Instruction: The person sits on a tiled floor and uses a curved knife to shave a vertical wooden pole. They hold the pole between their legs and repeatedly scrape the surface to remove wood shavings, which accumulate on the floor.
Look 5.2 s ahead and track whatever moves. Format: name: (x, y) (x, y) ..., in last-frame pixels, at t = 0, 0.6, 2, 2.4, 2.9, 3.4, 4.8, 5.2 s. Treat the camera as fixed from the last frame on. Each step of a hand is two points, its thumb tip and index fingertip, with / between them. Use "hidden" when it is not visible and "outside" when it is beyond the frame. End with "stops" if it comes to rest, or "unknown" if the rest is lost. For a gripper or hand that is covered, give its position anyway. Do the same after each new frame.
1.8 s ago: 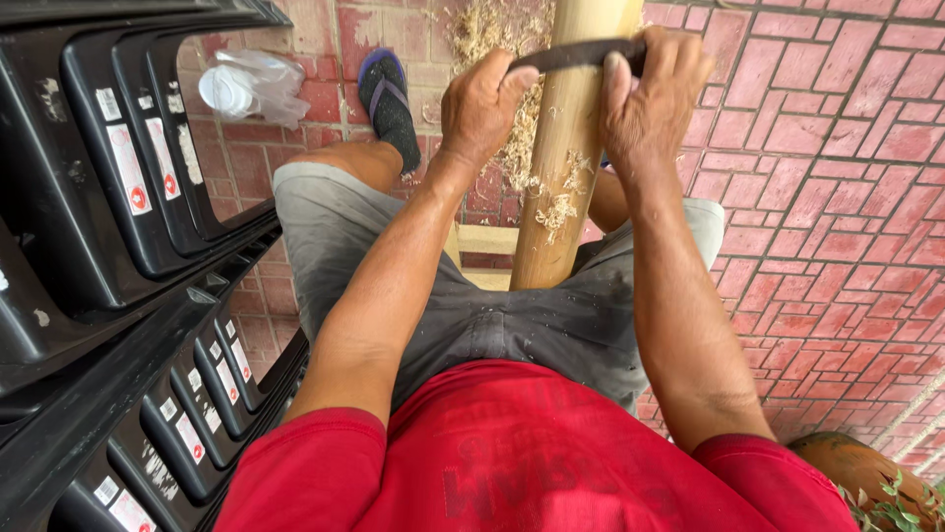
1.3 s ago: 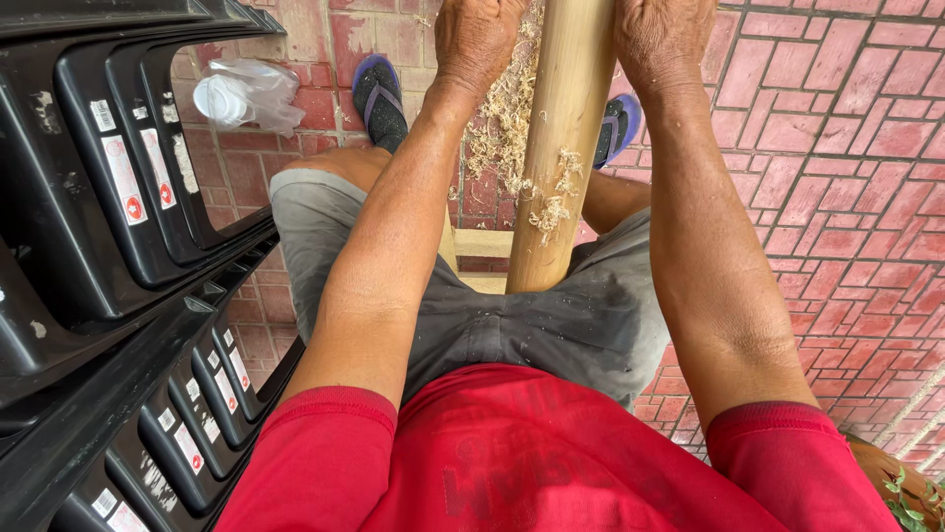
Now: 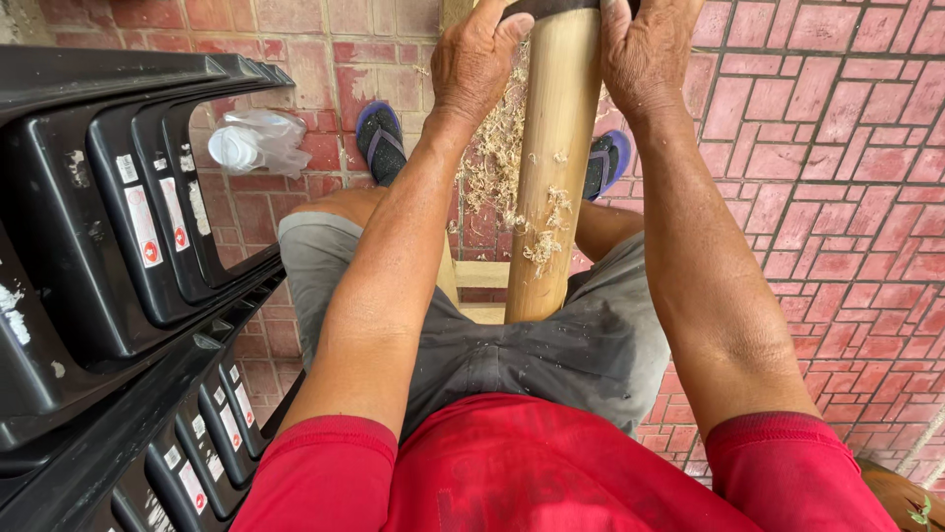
dark curved knife: (561, 4) (545, 157) (545, 200) (551, 201) (553, 150) (556, 137) (543, 230) (562, 68)
left hand: (527, 18)/(510, 5) (507, 167)/(488, 176) (515, 196)/(493, 203) (520, 210)/(497, 213) (520, 175)/(497, 182) (524, 158)/(500, 167) (519, 219)/(498, 229) (533, 78)/(508, 73)
right hand: outside (578, 154)/(602, 138) (572, 191)/(590, 173) (584, 202)/(601, 188) (591, 159)/(613, 140) (593, 148)/(613, 132) (582, 223)/(601, 210) (605, 74)/(626, 58)

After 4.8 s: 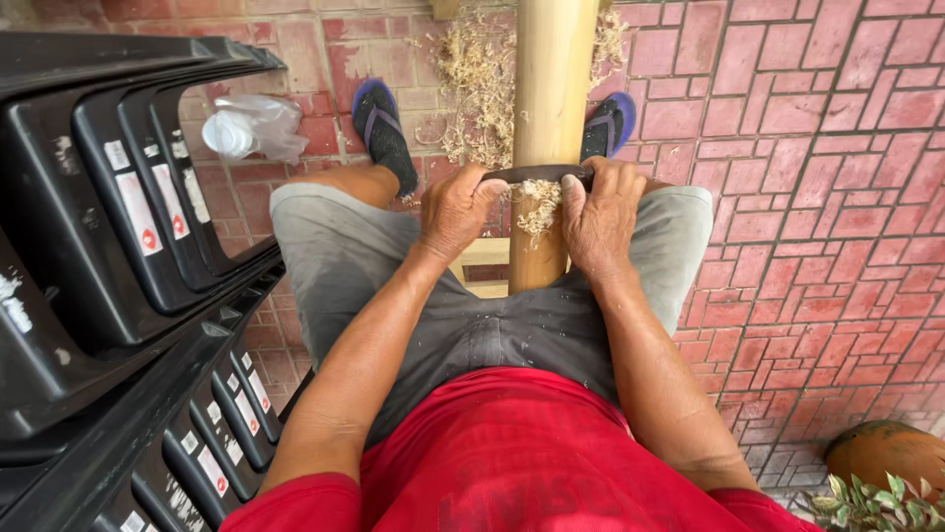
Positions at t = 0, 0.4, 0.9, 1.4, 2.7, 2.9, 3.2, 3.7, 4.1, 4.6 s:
dark curved knife: (533, 173) outside outside (536, 37) (537, 159) (544, 41) (535, 32) outside (545, 54) (502, 114)
left hand: (507, 162)/(486, 175) outside outside/(493, 3) (505, 64)/(484, 62) (507, 146)/(482, 158) (507, 63)/(482, 83) (500, 41)/(480, 64) outside (506, 61)/(481, 82) (456, 132)/(448, 152)
right hand: (574, 162)/(593, 147) outside outside unknown

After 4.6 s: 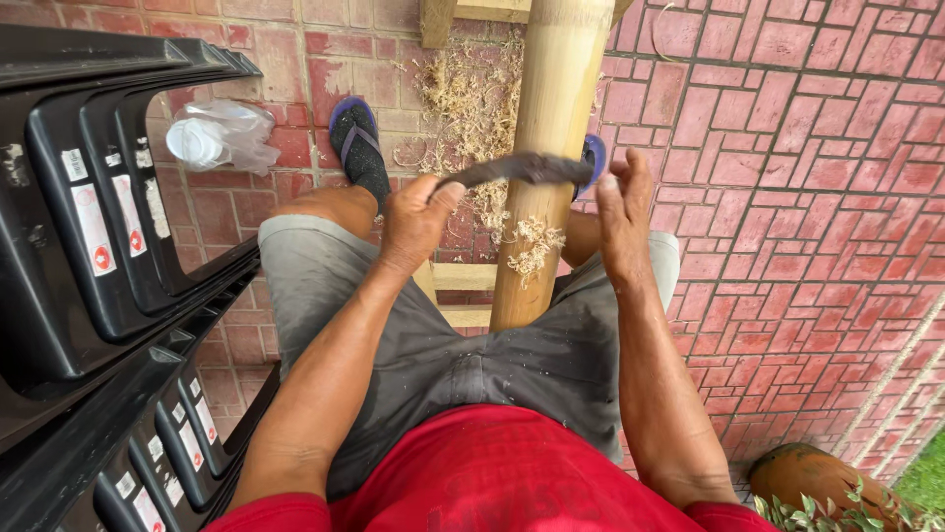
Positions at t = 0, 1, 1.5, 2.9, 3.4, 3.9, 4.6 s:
dark curved knife: (505, 167) (359, 67) (350, 112) (368, 70) (377, 35) (365, 55) (423, 90)
thick pale wooden pole: (554, 118) (554, 118) (554, 118) (554, 118) (558, 98) (536, 58) (543, 76)
left hand: (462, 180)/(450, 197) (361, 124)/(370, 151) (348, 170)/(361, 197) (371, 120)/(373, 141) (375, 95)/(374, 120) (376, 101)/(380, 123) (413, 146)/(413, 171)
right hand: (582, 186)/(623, 145) (516, 104)/(620, 50) (602, 2)/outside (423, 226)/(435, 159) (531, 163)/(558, 111) (483, 147)/(544, 97) (493, 143)/(561, 99)

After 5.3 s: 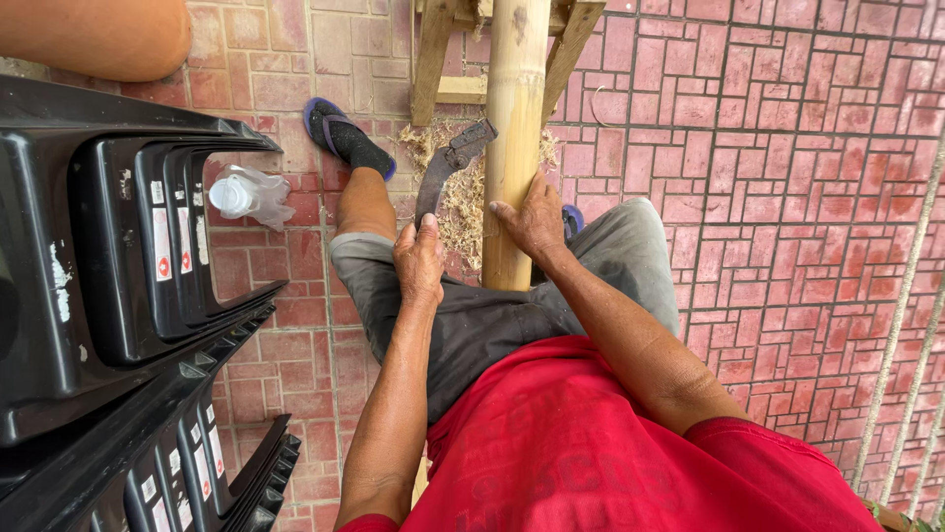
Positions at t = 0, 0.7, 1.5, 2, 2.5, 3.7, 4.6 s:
dark curved knife: (437, 170) (510, 100) (509, 75) (512, 61) (509, 43) (505, 58) (517, 45)
thick pale wooden pole: (514, 130) (506, 100) stops
left hand: (429, 217)/(433, 235) (488, 108)/(467, 120) (495, 50)/(471, 64) (498, 52)/(470, 67) (489, 60)/(466, 72) (489, 43)/(467, 56) (502, 47)/(476, 62)
right hand: (491, 206)/(538, 170) (534, 113)/(543, 87) (534, 63)/(543, 54) (533, 67)/(544, 54) (531, 63)/(539, 50) (528, 49)/(541, 33) (534, 57)/(544, 45)

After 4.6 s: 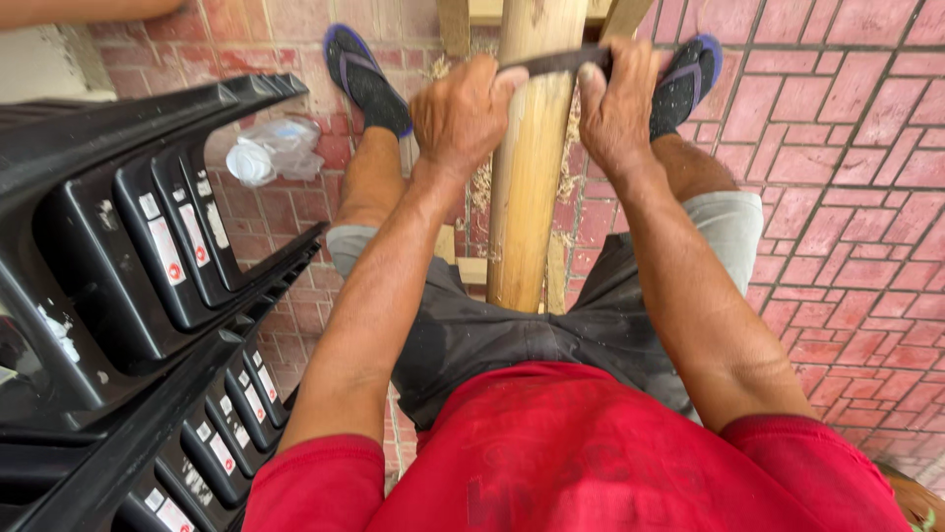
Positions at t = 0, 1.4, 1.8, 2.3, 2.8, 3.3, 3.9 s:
dark curved knife: (554, 62) (553, 24) (530, 174) (547, 48) (534, 79) stops
left hand: (525, 79)/(488, 96) (520, 56)/(487, 77) (500, 183)/(471, 195) (509, 73)/(483, 91) (508, 74)/(484, 91) (503, 76)/(482, 93) (503, 87)/(485, 105)
right hand: (581, 72)/(600, 49) (590, 46)/(607, 20) (560, 172)/(578, 154) (577, 61)/(598, 37) (574, 61)/(596, 35) (572, 57)/(590, 27) (572, 65)/(594, 33)

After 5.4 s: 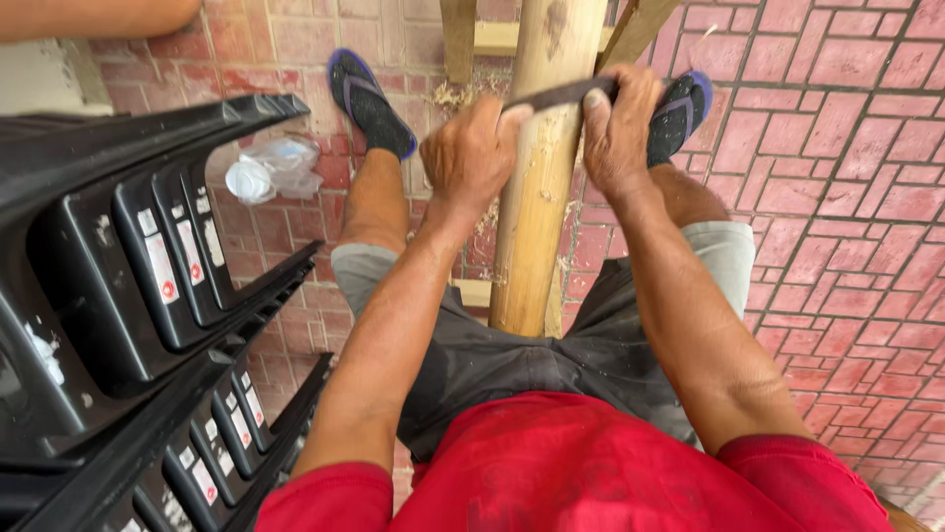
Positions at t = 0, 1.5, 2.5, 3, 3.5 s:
dark curved knife: (557, 96) (535, 107) (528, 88) (546, 68) (545, 102)
left hand: (520, 104)/(497, 120) (505, 100)/(484, 117) (496, 111)/(479, 127) (505, 116)/(485, 131) (515, 124)/(483, 135)
right hand: (594, 86)/(605, 73) (575, 83)/(592, 60) (564, 89)/(584, 66) (582, 99)/(594, 82) (583, 108)/(596, 90)

